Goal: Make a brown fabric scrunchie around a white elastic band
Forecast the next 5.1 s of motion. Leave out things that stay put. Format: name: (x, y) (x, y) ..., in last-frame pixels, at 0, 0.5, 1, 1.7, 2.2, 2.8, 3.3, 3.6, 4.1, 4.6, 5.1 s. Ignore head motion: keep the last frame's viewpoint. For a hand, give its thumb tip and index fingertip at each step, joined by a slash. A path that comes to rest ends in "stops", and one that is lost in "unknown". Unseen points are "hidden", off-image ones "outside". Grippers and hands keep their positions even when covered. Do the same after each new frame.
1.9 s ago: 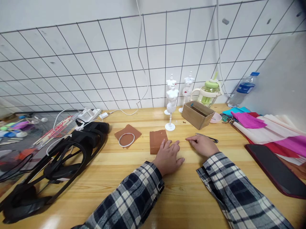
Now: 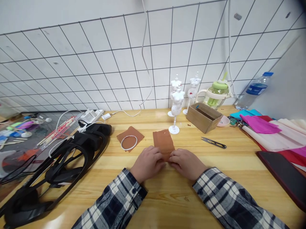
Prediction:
brown rectangular fabric strip: (164, 143) (164, 144) (163, 145) (163, 166) (170, 180) (173, 184) (171, 180) (170, 181) (172, 180) (171, 178) (171, 177)
left hand: (164, 162)/(163, 162) (164, 163)/(163, 164) (164, 163)/(163, 164) (160, 160)/(159, 155) (162, 160)/(161, 156) (163, 162)/(163, 160) (161, 156)/(163, 158) (160, 159)/(164, 159) (157, 163)/(164, 157) (158, 158)/(164, 156) (161, 155)/(165, 150)
right hand: (171, 163)/(170, 165) (172, 162)/(170, 163) (174, 163)/(171, 160) (171, 164)/(171, 164) (177, 158)/(175, 156) (175, 159)/(170, 152) (175, 155)/(173, 157) (179, 157)/(173, 158) (182, 162)/(167, 157) (193, 149)/(183, 143) (197, 145)/(195, 143)

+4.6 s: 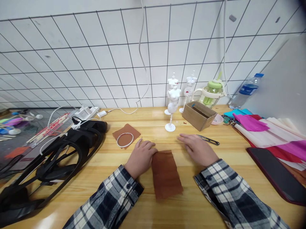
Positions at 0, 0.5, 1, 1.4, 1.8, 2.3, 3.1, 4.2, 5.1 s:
brown rectangular fabric strip: (166, 173) (166, 173) (166, 173) (167, 174) (166, 174) (168, 172) (166, 175) (165, 179) (165, 175)
left hand: (153, 154)/(159, 153) (156, 151)/(160, 146) (160, 149)/(163, 146) (165, 156)/(167, 155) (157, 147)/(157, 150) (166, 157)/(161, 135) (166, 149)/(165, 134) (166, 153)/(166, 141) (165, 150)/(164, 141)
right hand: (188, 146)/(178, 140) (192, 142)/(190, 140) (186, 140)/(184, 141) (170, 153)/(168, 154) (169, 154)/(168, 158) (175, 145)/(173, 135) (171, 151)/(167, 149) (171, 154)/(164, 153) (173, 154)/(163, 150)

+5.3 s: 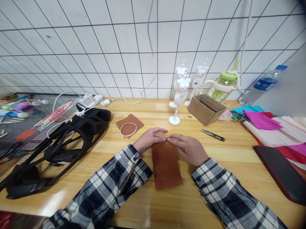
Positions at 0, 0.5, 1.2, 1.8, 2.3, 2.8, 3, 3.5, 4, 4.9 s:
left hand: (168, 140)/(167, 132) (168, 138)/(163, 132) (169, 140)/(162, 134) (170, 138)/(163, 134) (169, 139)/(162, 134) (171, 141)/(166, 138) (170, 141)/(167, 139) (162, 141)/(163, 130) (161, 142)/(166, 134) (162, 142)/(167, 143)
right hand: (177, 145)/(167, 140) (176, 147)/(166, 140) (178, 140)/(171, 137) (176, 144)/(167, 140) (175, 144)/(166, 140) (174, 143)/(172, 138) (175, 142)/(174, 142) (176, 142)/(173, 139) (178, 142)/(175, 141) (181, 144)/(174, 144)

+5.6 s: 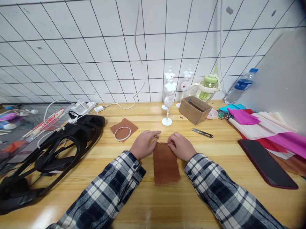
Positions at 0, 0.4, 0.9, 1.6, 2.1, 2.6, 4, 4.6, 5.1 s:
brown rectangular fabric strip: (166, 163) (176, 118) (164, 132) (165, 132) (167, 133) (167, 133) (167, 133) (170, 155) (161, 164)
left hand: (156, 140)/(161, 132) (143, 127)/(140, 120) (161, 146)/(164, 140) (157, 143)/(163, 140) (159, 143)/(163, 134) (159, 142)/(161, 133) (161, 145)/(163, 133) unknown
right hand: (170, 144)/(170, 144) (188, 128)/(187, 128) (170, 145)/(170, 146) (171, 147)/(168, 140) (171, 146)/(170, 142) (171, 144)/(171, 141) (172, 144)/(172, 146) (179, 141)/(178, 144) (172, 146)/(169, 147)

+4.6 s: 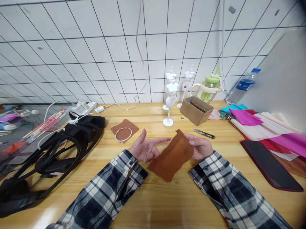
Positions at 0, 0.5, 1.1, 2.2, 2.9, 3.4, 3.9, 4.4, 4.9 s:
brown rectangular fabric strip: (172, 156) (162, 166) (162, 165) (167, 163) (165, 160) (165, 159) (166, 160) stops
right hand: (181, 142)/(180, 145) (173, 147)/(171, 148) (173, 148)/(171, 147) (177, 146)/(173, 149) (178, 142)/(173, 139) (171, 141)/(169, 136) (169, 141)/(166, 139) (170, 143)/(168, 145) (167, 146)/(166, 149)

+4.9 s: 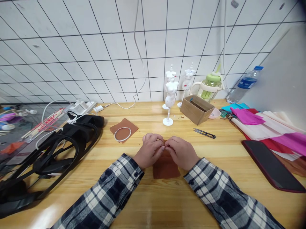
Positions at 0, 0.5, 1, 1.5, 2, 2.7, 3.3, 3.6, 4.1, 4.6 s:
left hand: (164, 146)/(164, 149) (161, 142)/(157, 124) (165, 149)/(162, 128) (162, 150)/(167, 135) (161, 147)/(164, 132) (161, 143)/(159, 130) (161, 142)/(157, 128) (162, 145)/(159, 128) (160, 146)/(161, 132) (157, 146)/(163, 136)
right hand: (167, 147)/(166, 149) (173, 139)/(182, 120) (169, 147)/(173, 124) (168, 148)/(169, 126) (167, 145)/(167, 130) (166, 145)/(161, 143) (168, 147)/(159, 143) (170, 141)/(165, 138) (168, 143)/(167, 144) (169, 144)/(166, 142)

